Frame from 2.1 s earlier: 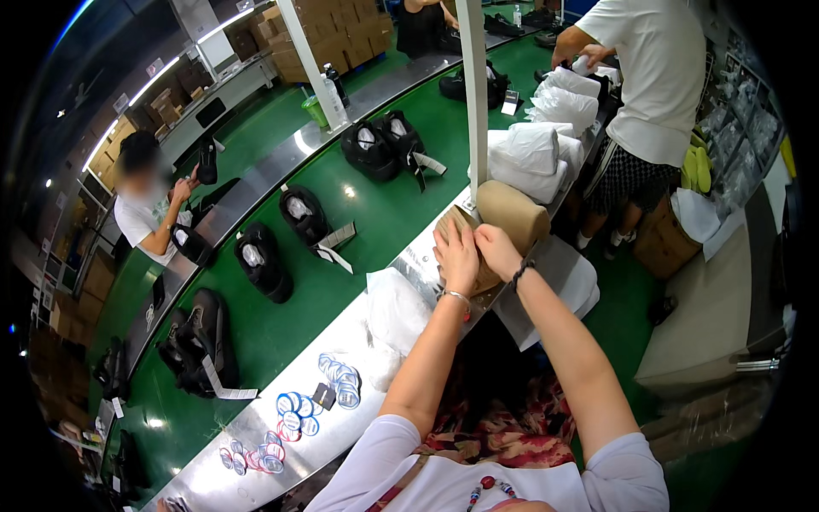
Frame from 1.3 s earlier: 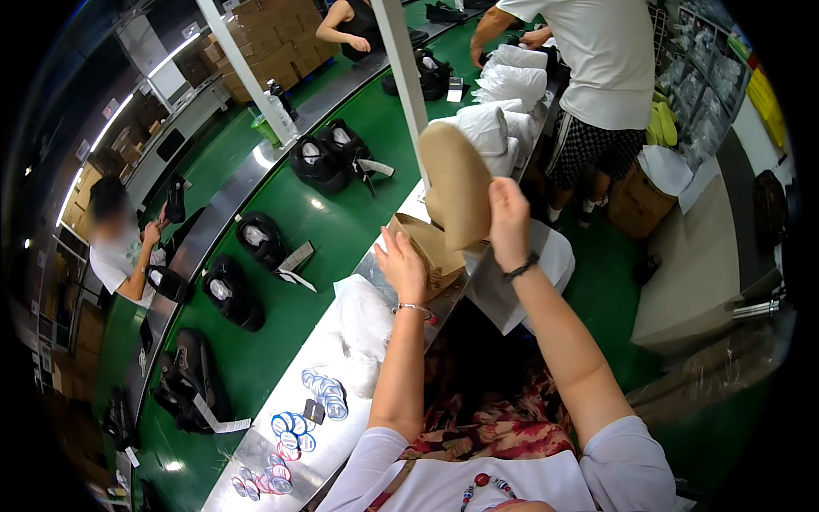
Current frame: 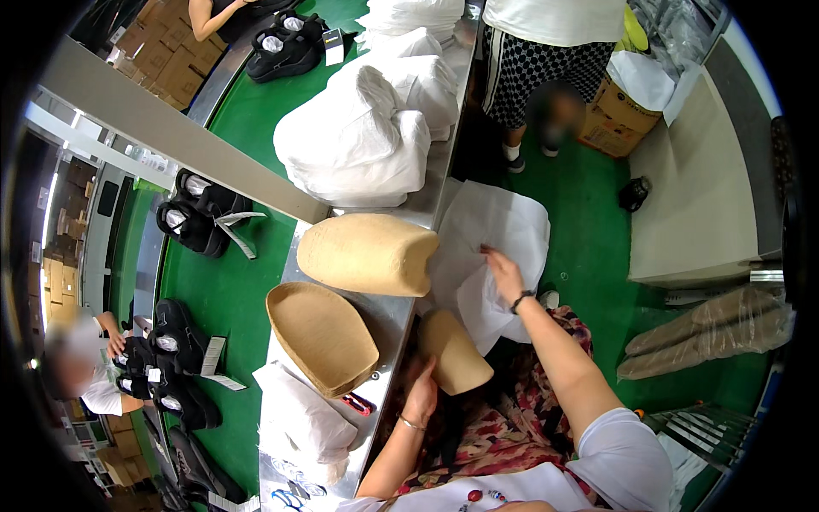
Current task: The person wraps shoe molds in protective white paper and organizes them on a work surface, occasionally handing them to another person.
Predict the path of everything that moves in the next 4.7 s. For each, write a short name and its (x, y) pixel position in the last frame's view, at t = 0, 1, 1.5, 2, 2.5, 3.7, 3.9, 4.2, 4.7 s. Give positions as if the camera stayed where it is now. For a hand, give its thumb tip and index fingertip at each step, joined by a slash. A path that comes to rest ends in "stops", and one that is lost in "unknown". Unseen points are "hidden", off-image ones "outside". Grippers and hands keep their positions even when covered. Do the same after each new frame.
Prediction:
tan cardboard shoe mold: (453, 352) (473, 316) (477, 344) (481, 363) (490, 361) (468, 370) (472, 368) (466, 359) (444, 367)
white wrapping paper sheet: (493, 269) (491, 358) (489, 357) (481, 377) (496, 378) (477, 374) (481, 371) (476, 364) (463, 369)
left hand: (431, 358)/(432, 348) (463, 343)/(474, 326) (460, 361)/(470, 345) (464, 384)/(472, 363) (469, 381)/(480, 368) (412, 442)/(483, 347) (409, 411)/(474, 334) (409, 385)/(465, 328) (433, 397)/(450, 340)
right hand: (489, 258)/(483, 253) (517, 349)/(522, 319) (496, 377)/(526, 306) (485, 401)/(526, 304) (492, 403)/(536, 307) (545, 367)/(512, 361) (539, 375)/(510, 364) (536, 375)/(502, 347) (561, 403)/(547, 303)

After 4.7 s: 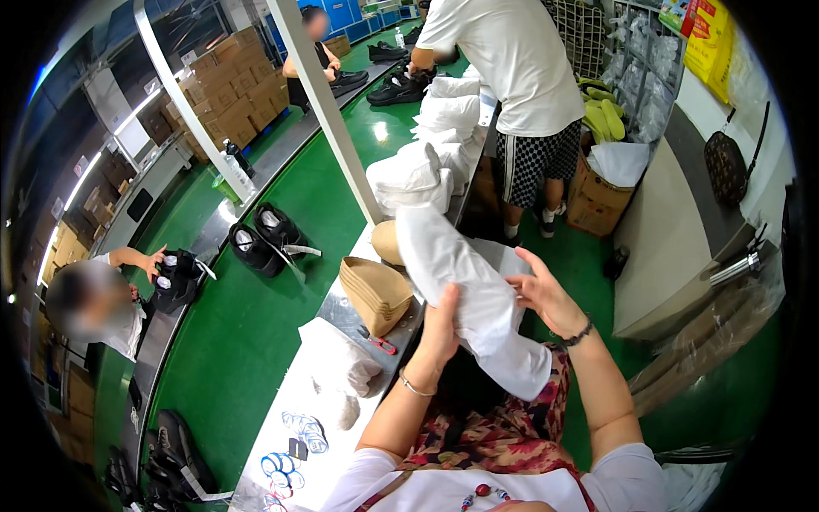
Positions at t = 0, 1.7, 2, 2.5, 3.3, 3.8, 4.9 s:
tan cardboard shoe mold: (458, 279) (437, 266) (441, 269) (464, 266) (411, 319) (329, 349) (330, 346)
white wrapping paper sheet: (468, 294) (437, 266) (441, 269) (464, 266) (411, 319) (329, 349) (330, 346)
stack of tan shoe molds: (388, 241) (388, 241) (388, 241) (388, 241) (388, 241) (388, 241) (415, 241)
left hand: (452, 286)/(461, 273) (448, 295)/(464, 268) (452, 296)/(466, 273) (470, 296)/(471, 271) (359, 271)/(379, 278) (302, 298)/(317, 309) (399, 250)/(393, 245)
right hand: (524, 283)/(516, 256) (510, 281)/(489, 271) (514, 287)/(495, 275) (488, 316)/(520, 268) (440, 345)/(464, 298) (347, 369)/(372, 335) (432, 250)/(444, 210)

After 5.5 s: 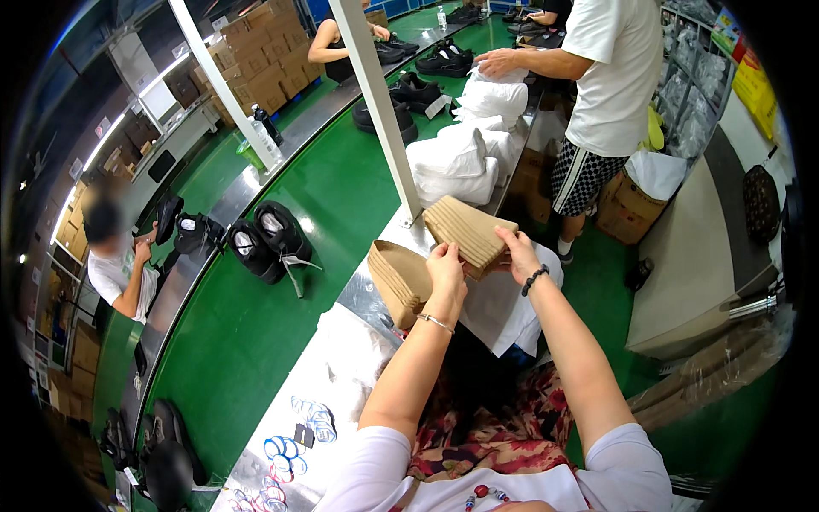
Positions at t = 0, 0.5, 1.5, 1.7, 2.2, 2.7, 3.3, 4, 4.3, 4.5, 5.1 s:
stack of tan shoe molds: (468, 233) (455, 227) (444, 225) (442, 225) (444, 225) (443, 225) (438, 224) (429, 227) (429, 233) (434, 235) (439, 233)
tan cardboard shoe mold: hidden hidden hidden hidden hidden hidden hidden hidden hidden (408, 246) (395, 233)
left hand: (450, 242)/(455, 240) (413, 254)/(393, 236) (443, 237)/(450, 238) (443, 239)/(452, 241) (440, 242)/(449, 245) (442, 245)/(451, 249) (422, 227)/(432, 232) (419, 232)/(425, 239) (421, 236)/(422, 238) (422, 238)/(423, 242) (366, 235)/(365, 222)
right hand: (498, 227)/(498, 232) (467, 236)/(487, 210) (452, 244)/(462, 215) (452, 242)/(461, 215) (447, 248)/(463, 213) (448, 245)/(462, 215) (433, 242)/(451, 210) (426, 236)/(441, 207) (423, 232)/(425, 212) (429, 224)/(431, 208) (449, 225)/(452, 200)

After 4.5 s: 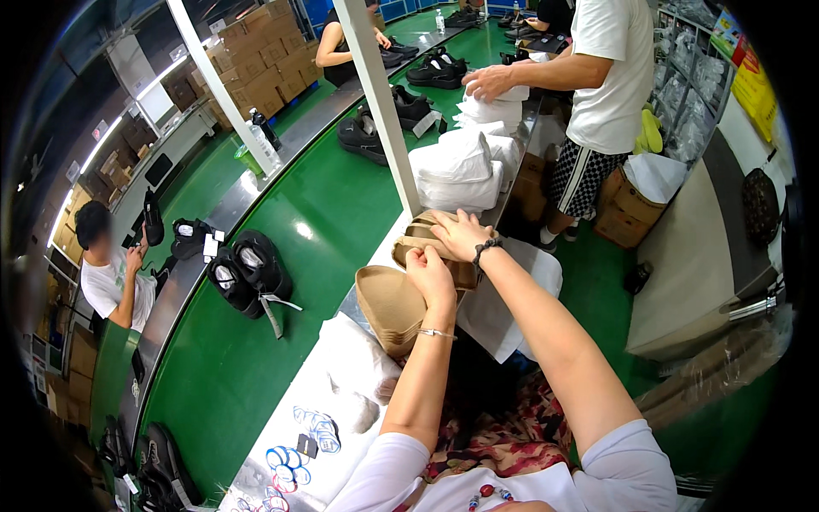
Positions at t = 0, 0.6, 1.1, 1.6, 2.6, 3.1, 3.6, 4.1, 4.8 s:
tan cardboard shoe mold: (412, 252) (401, 240) (520, 276) (482, 354) (505, 306) (517, 293) (522, 305) (524, 298) (518, 278)
white wrapping paper sheet: (508, 301) (508, 301) (508, 301) (510, 295) (515, 314) (524, 310) (531, 327) (527, 325) (541, 298)
left hand: (427, 245)/(428, 248) (370, 241)/(370, 228) (499, 277)/(505, 273) (468, 346)/(471, 348) (494, 312)/(498, 304) (509, 313)/(513, 302) (511, 310)/(516, 294) (512, 310)/(521, 294) (513, 296)/(519, 276)
right hand: (433, 230)/(435, 214) (455, 232)/(457, 206) (551, 292)/(544, 273) (491, 318)/(490, 301) (538, 339)/(536, 332) (526, 333)/(532, 294) (518, 331)/(537, 283) (515, 336)/(540, 263) (519, 309)/(529, 264)

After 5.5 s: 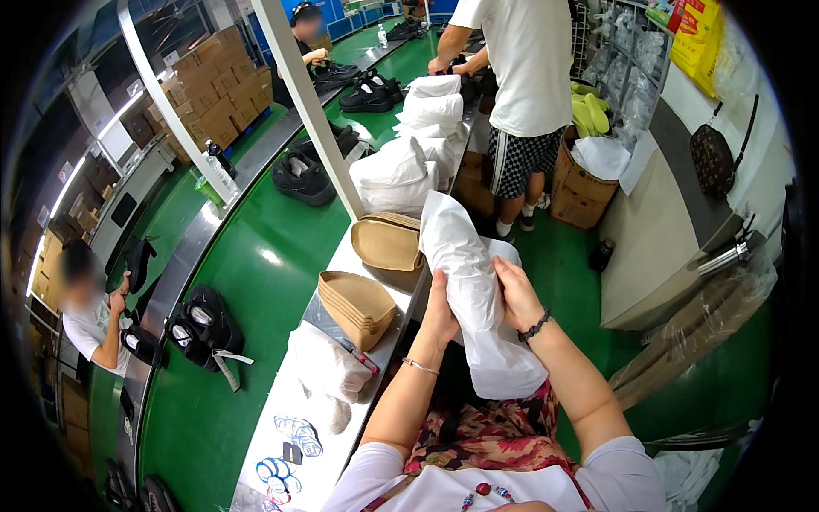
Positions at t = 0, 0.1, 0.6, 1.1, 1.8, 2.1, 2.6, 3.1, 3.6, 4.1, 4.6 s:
tan cardboard shoe mold: (462, 269) (461, 272) (458, 277) (460, 268) (451, 266) (450, 267) (446, 263) (471, 266) (432, 297) (505, 191) (491, 124)
white wrapping paper sheet: (473, 294) (472, 297) (465, 292) (460, 268) (451, 266) (450, 267) (446, 263) (471, 266) (432, 297) (505, 191) (491, 124)
left hand: (429, 270)/(469, 260) (433, 272)/(468, 262) (426, 263)/(467, 260) (425, 261)/(471, 248) (433, 276)/(471, 251) (441, 282)/(474, 250) (447, 272)/(461, 253) (470, 271)/(425, 249) (391, 266)/(404, 277) (343, 377)/(292, 355) (314, 365)/(277, 343)
right hand: (496, 257)/(480, 263) (493, 263)/(478, 267) (493, 338)/(498, 268) (501, 290)/(490, 271) (507, 286)/(494, 274) (505, 294)/(493, 276) (511, 292)/(493, 282) (499, 306)/(534, 267) (468, 327)/(493, 282) (520, 217)/(543, 197) (496, 129)/(518, 122)

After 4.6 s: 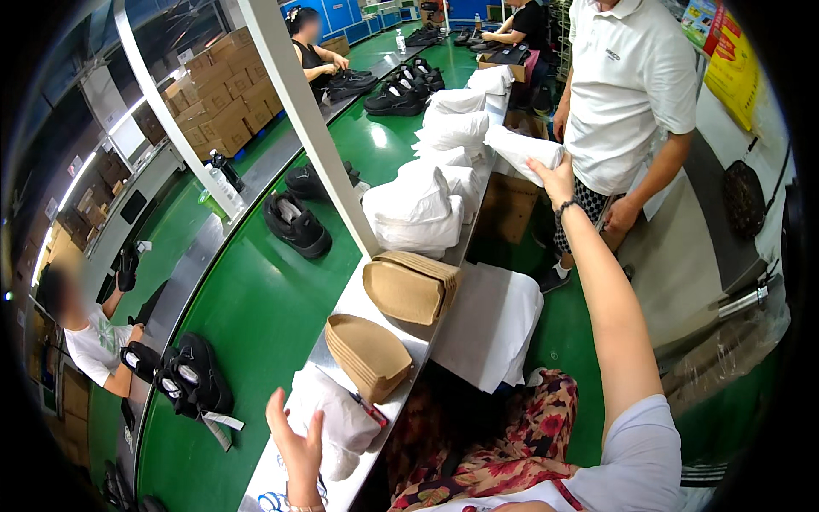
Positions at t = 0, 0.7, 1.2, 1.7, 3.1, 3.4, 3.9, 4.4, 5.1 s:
tan cardboard shoe mold: (335, 407) (334, 408) (325, 403) (357, 333) (478, 101) (466, 114) (468, 121) (468, 131) hidden
white wrapping paper sheet: (335, 407) (334, 408) (325, 403) (357, 333) (478, 101) (466, 114) (468, 121) (468, 131) hidden
tan cardboard shoe mold: (525, 154) (510, 137) (503, 124) (483, 93) hidden hidden hidden hidden hidden
white wrapping paper sheet: (525, 154) (510, 137) (503, 124) (483, 93) hidden hidden hidden hidden hidden
white paper-wrapped shoe mold: (439, 160) (439, 160) (439, 160) (439, 160) (439, 160) (439, 160) (439, 160) (438, 160) (492, 126)
left hand: (320, 416)/(280, 393) (372, 453)/(337, 434) (357, 438)/(311, 423) (400, 398)/(359, 384) (435, 177)/(415, 176) (423, 180)/(409, 183) (414, 183)/(391, 176) (423, 189)/(406, 183) (422, 181)/(397, 168)
right hand: (529, 159)/(552, 151) (510, 142)/(543, 143) (483, 282)/(474, 266) (414, 338)/(399, 325) (493, 104)/(502, 96) (482, 119)/(489, 113) (485, 119)/(498, 113) (456, 186)/(463, 155) (518, 174)/(540, 144)

